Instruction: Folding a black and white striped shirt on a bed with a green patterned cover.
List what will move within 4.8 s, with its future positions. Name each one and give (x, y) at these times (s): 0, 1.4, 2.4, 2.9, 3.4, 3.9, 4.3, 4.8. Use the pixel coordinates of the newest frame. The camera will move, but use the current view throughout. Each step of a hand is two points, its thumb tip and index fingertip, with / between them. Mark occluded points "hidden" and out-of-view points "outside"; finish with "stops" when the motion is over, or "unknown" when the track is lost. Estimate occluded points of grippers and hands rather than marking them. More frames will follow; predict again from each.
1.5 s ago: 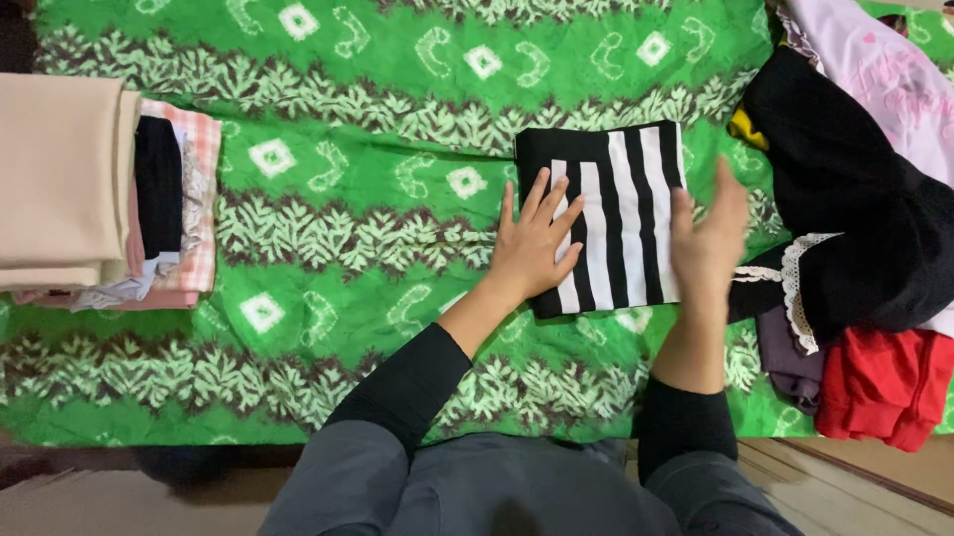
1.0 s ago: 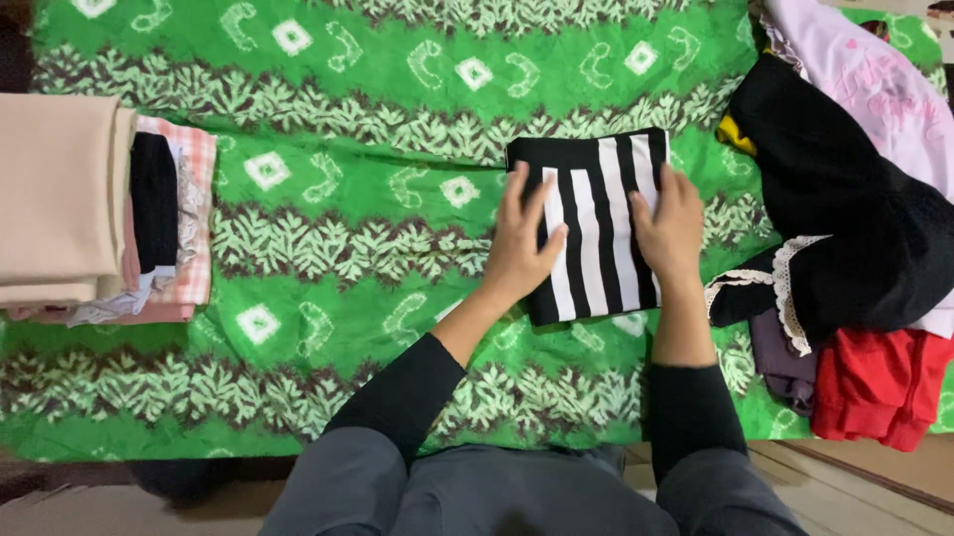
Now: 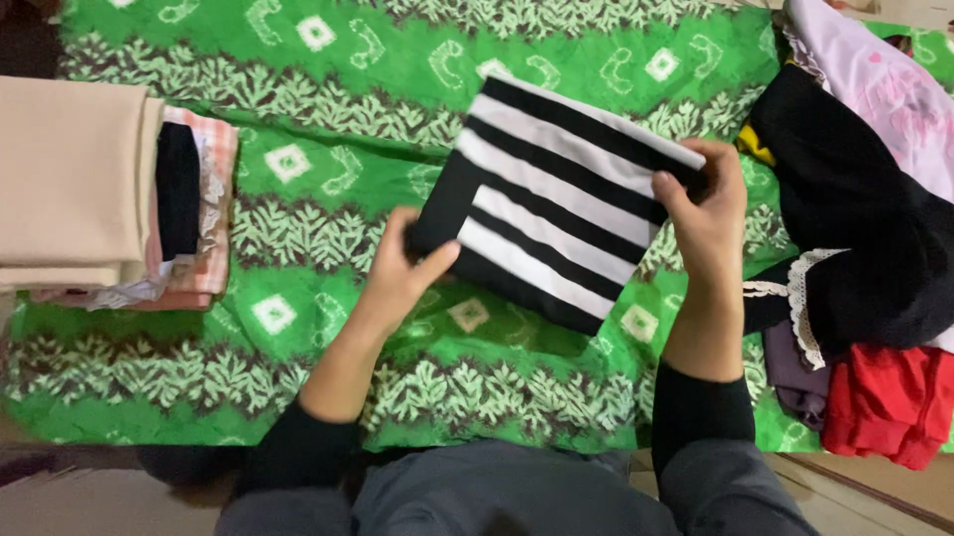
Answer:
black and white striped shirt: (555, 204) (518, 244) stops
left hand: (456, 249)/(436, 220) (503, 216)/(491, 172) (497, 265)/(490, 219) (497, 265)/(489, 218) (493, 263)/(488, 218) (497, 263)/(492, 218) (490, 263)/(484, 218) (479, 322)/(463, 273)
right hand: (655, 179)/(680, 152) (541, 193)/(575, 153) (509, 263)/(523, 214) (549, 251)/(579, 198) (491, 258)/(504, 208) (541, 241)/(574, 195) (477, 255)/(485, 206) (476, 259)/(479, 211)

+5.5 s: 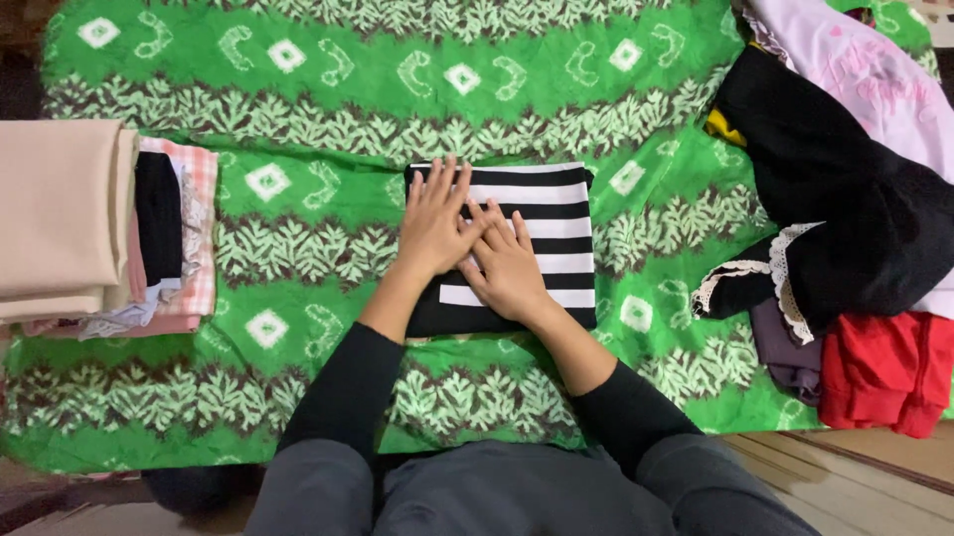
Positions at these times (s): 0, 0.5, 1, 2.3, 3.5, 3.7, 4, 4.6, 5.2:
black and white striped shirt: (499, 247) (499, 247) (499, 247) (499, 247) (490, 164) (479, 233) stops
left hand: (492, 214)/(466, 159) (518, 218)/(486, 169) (503, 220)/(493, 182) (472, 221)/(439, 173) (385, 231)/(410, 198) (400, 324)/(430, 276) (461, 189)/(456, 138) (477, 206)/(461, 157) (477, 204)/(458, 155)
right hand: (464, 262)/(462, 220) (468, 263)/(469, 214) (507, 228)/(525, 183) (530, 202)/(553, 163) (613, 226)/(605, 186) (565, 317)/(536, 272) (505, 177)/(515, 131) (480, 203)/(496, 153) (468, 208)/(487, 158)

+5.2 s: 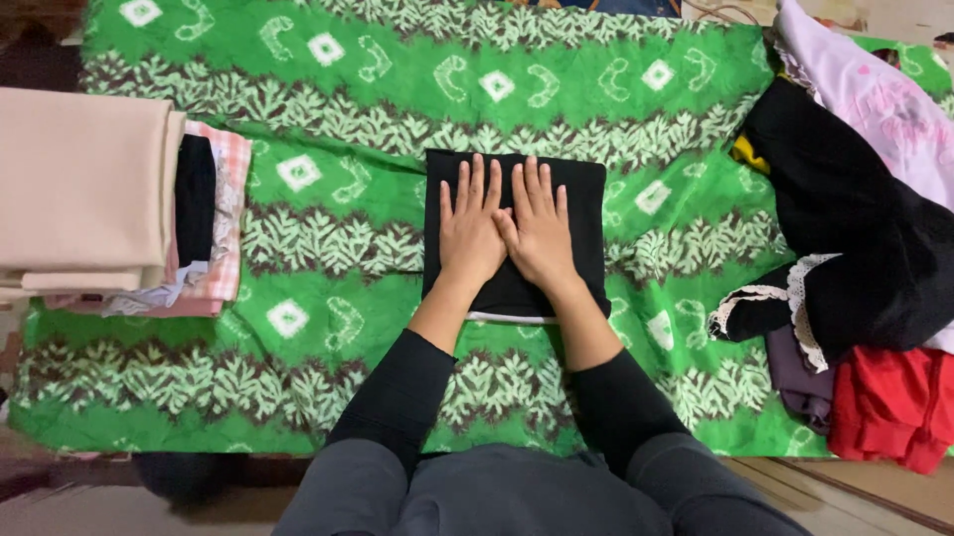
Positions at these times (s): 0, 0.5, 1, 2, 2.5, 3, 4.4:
right hand: (498, 213)/(521, 165) (523, 201)/(558, 160) (528, 203)/(563, 161) (523, 206)/(553, 157) (529, 207)/(559, 161) (501, 219)/(519, 167) (531, 202)/(567, 155)

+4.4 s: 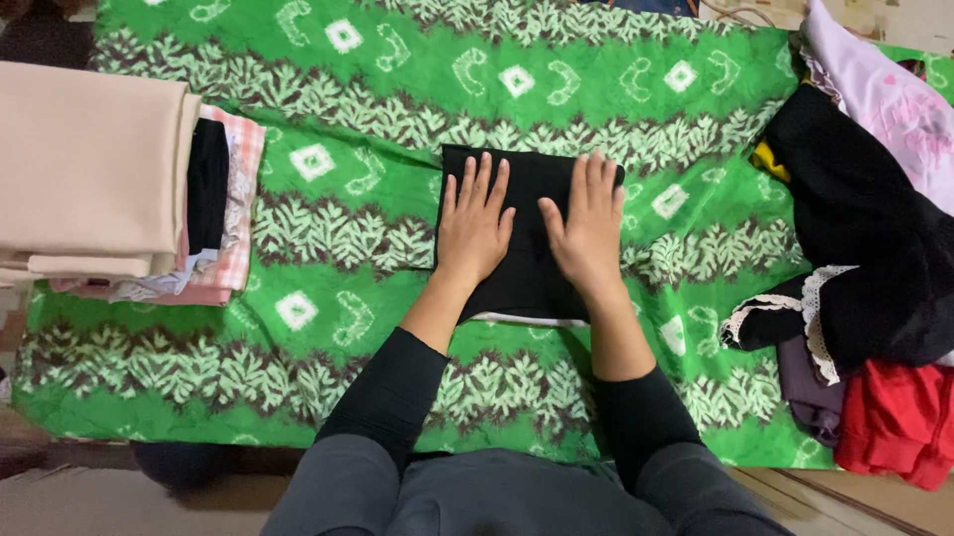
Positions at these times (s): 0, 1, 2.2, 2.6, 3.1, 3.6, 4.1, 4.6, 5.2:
right hand: (543, 201)/(581, 156) (538, 190)/(571, 142) (519, 205)/(542, 155) (522, 204)/(542, 155) (527, 200)/(564, 156) stops

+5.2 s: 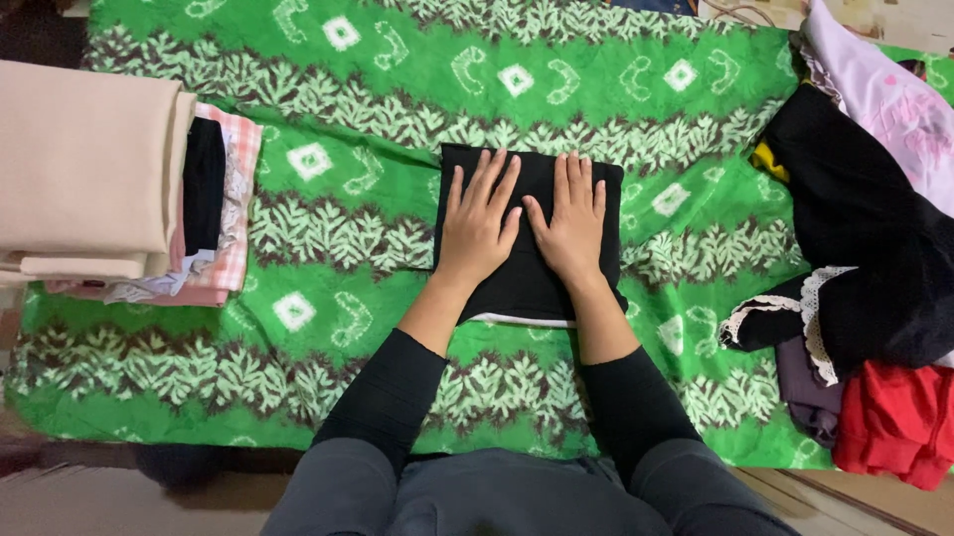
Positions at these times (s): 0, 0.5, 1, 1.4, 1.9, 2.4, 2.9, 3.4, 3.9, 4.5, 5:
left hand: (520, 212)/(512, 160) (518, 216)/(491, 159) (518, 216)/(489, 160) (526, 220)/(511, 165) stops

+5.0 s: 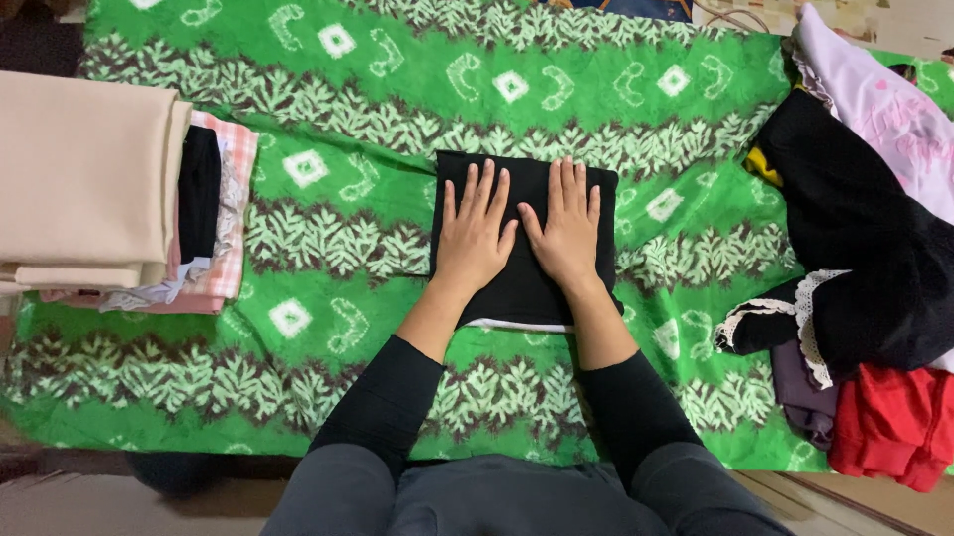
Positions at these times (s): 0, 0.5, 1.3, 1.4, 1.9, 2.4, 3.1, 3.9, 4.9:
right hand: (523, 207)/(559, 162) (522, 206)/(559, 162) (534, 210)/(574, 168) (524, 217)/(552, 171) (516, 221)/(540, 174) (517, 220)/(540, 174) (518, 219)/(541, 172) (521, 228)/(549, 181) (585, 305)/(608, 259)

